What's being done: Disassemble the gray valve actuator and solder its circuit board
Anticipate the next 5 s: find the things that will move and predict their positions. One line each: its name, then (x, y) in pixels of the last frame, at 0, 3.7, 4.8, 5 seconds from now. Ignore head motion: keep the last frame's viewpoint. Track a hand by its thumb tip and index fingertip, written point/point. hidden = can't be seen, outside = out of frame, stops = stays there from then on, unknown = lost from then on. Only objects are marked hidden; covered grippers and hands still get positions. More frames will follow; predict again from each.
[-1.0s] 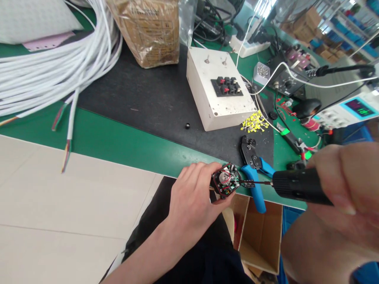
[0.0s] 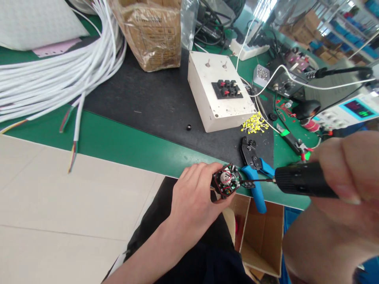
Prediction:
black electric screwdriver: hidden (310, 170) outside outside

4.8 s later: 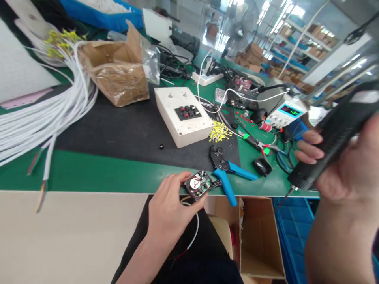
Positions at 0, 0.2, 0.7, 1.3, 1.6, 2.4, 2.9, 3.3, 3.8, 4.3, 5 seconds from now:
black electric screwdriver: (332, 138) (311, 159) (284, 157) (289, 156) (290, 162) stops
valve actuator body with cable: (197, 185) (198, 183) (200, 187) (201, 193) (206, 195) (201, 196) (197, 193) (198, 189) (197, 185) (194, 179) (191, 176)
small green circuit board: (203, 184) (205, 181) (207, 184) (208, 190) (215, 191) (227, 195) (230, 213) (228, 211) (227, 195) (218, 178) (208, 172)
left hand: (200, 190)/(192, 177) (202, 191)/(192, 176) (201, 194)/(192, 176) (205, 202)/(189, 183) (210, 207)/(195, 189) (207, 205)/(188, 191) (205, 202)/(180, 189) (204, 199)/(182, 186) (204, 195)/(184, 180) (197, 187)/(187, 172) (194, 191)/(198, 181)
right hand: outside/(329, 123) (317, 148)/(311, 150) (282, 149)/(288, 149) (282, 163)/(293, 152) (229, 205)/(227, 197) (232, 202)/(239, 209) (230, 223)/(237, 237) (228, 224)/(229, 236) (232, 206)/(237, 215) (221, 189)/(221, 190) (215, 179)/(215, 179)

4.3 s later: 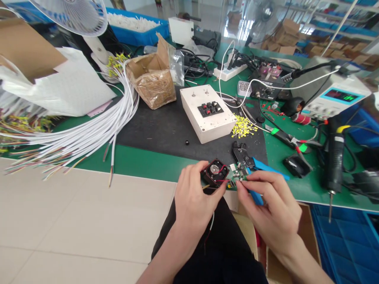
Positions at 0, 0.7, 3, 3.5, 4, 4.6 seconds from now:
valve actuator body with cable: (216, 173) (214, 169) hidden hidden (209, 172) (208, 174)
small green circuit board: (240, 173) (231, 166) hidden hidden (219, 173) (221, 172)
left hand: (219, 180)/(209, 166) (216, 184)/(220, 174) unknown
right hand: (244, 184)/(244, 185) (237, 174)/(237, 174) (271, 71)/(269, 79) unknown

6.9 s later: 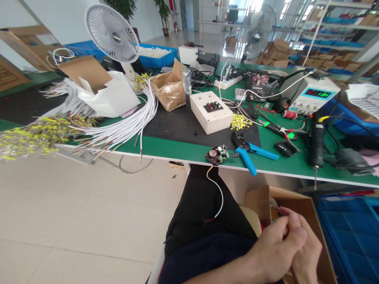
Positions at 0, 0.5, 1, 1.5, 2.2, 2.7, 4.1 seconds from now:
left hand: (303, 229)/(307, 232) (299, 225)/(301, 231) (295, 223)/(298, 228) (295, 223)/(298, 227) (296, 223)/(299, 225) (296, 223)/(299, 226) (295, 219)/(300, 222)
right hand: (291, 217)/(283, 213) (287, 213)/(280, 210) (284, 212)/(278, 209) (284, 211)/(278, 208) (284, 212)/(278, 209) (283, 211)/(277, 208) (281, 214)/(277, 208)

